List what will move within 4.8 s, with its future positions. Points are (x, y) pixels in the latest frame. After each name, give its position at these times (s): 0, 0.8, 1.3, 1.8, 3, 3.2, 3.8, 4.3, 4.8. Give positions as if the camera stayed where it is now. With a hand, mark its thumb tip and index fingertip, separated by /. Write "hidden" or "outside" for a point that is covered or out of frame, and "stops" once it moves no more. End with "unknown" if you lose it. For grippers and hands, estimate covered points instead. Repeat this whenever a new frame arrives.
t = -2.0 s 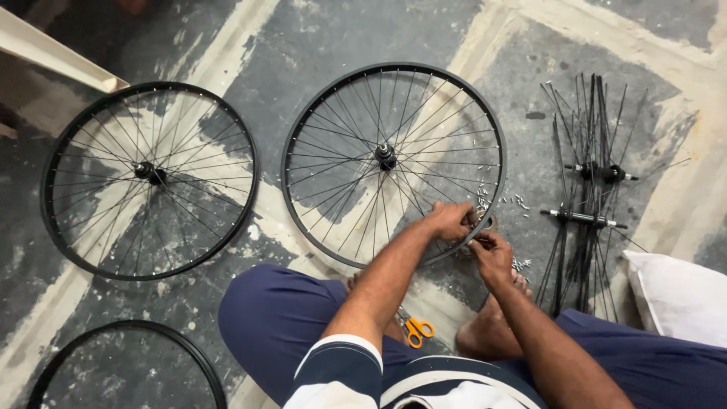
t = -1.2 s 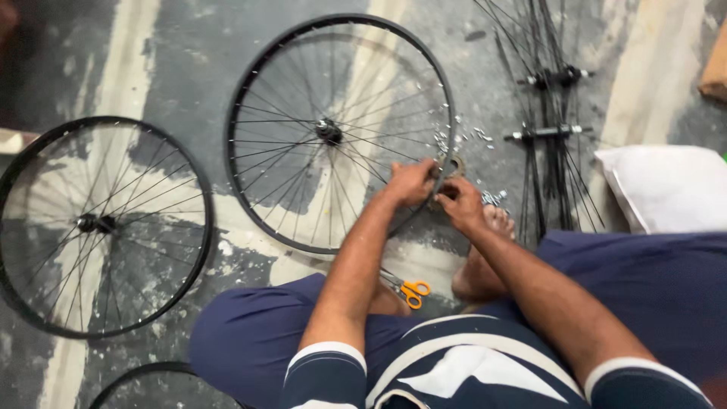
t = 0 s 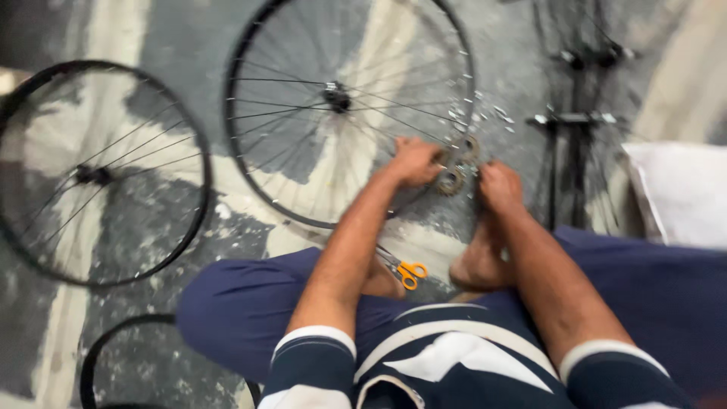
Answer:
black spoked bicycle wheel: (348, 105) (341, 97) (340, 98) (346, 98) (339, 98) (338, 98) (338, 94) (342, 93) (341, 85)
left hand: (441, 167)/(440, 161) (438, 157)/(439, 153) (442, 152)/(441, 144) (402, 153)/(394, 153) (432, 149)/(424, 145) (431, 149)/(423, 145) (434, 149)/(425, 144) (436, 147)/(422, 138) (438, 146)/(422, 138)
right hand: (483, 177)/(483, 175) (452, 166)/(448, 160) (453, 159)/(451, 152) (454, 155)/(455, 147) (439, 163)/(448, 155) (441, 162)/(449, 152) (442, 159)/(448, 150) (441, 159)/(443, 153) (445, 159)/(449, 153)

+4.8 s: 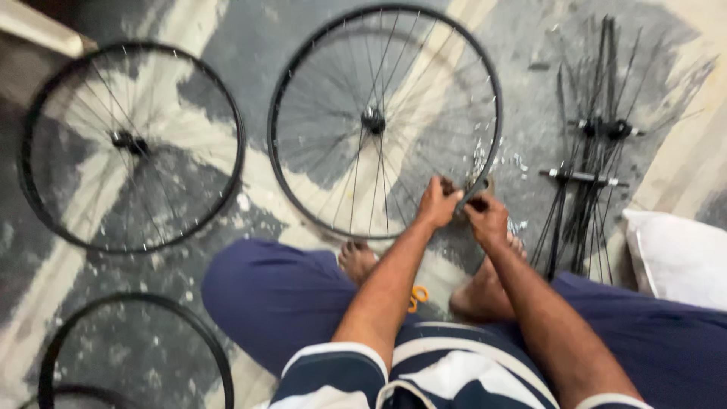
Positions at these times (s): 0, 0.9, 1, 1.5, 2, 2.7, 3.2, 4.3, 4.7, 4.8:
black spoked bicycle wheel: (384, 122) (376, 130) (377, 129) (379, 129) (392, 94) (135, 161) (146, 134) (233, 169) stops
bare black bicycle rim: (136, 366) (136, 366) (136, 366) (136, 366) (136, 366) (136, 366) (136, 366) (37, 378) outside outside
left hand: (460, 193)/(446, 183) (459, 194)/(445, 184) (459, 192)/(444, 185) (461, 191)/(444, 184) (454, 186)/(440, 181) (112, 251)/(131, 253) (159, 234)/(164, 235) unknown
right hand: (465, 206)/(469, 202) (463, 206)/(466, 201) (462, 206)/(466, 200) (466, 209)/(467, 201) (500, 174)/(509, 170) (452, 183)/(461, 172) (443, 192)/(452, 176) (455, 201)/(460, 183) (455, 199)/(460, 180) (457, 195)/(461, 176)

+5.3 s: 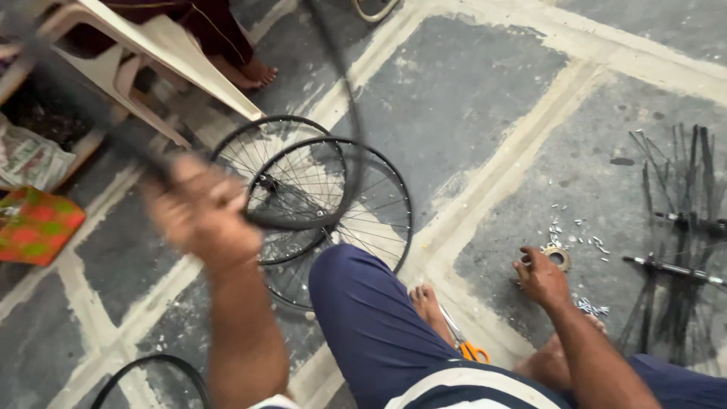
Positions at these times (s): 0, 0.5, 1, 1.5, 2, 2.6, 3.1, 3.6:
bare black bicycle rim: (204, 102) (440, 132) (467, 122) (459, 126) (460, 131) (460, 132) (452, 128) (368, 144)
left hand: (195, 177)/(191, 170) (465, 150)/(454, 156) (493, 168)/(482, 169) (486, 169)/(477, 163) (483, 171)/(471, 169) (485, 178)/(473, 178) (477, 175)/(464, 169) (316, 155)/(313, 166)
right hand: (516, 264)/(524, 250) (484, 286)/(482, 256) (468, 263)/(472, 248) (464, 268)/(471, 261) (454, 274)/(468, 268) (459, 272)/(472, 266) (456, 270)/(465, 263) (483, 306)/(489, 292)

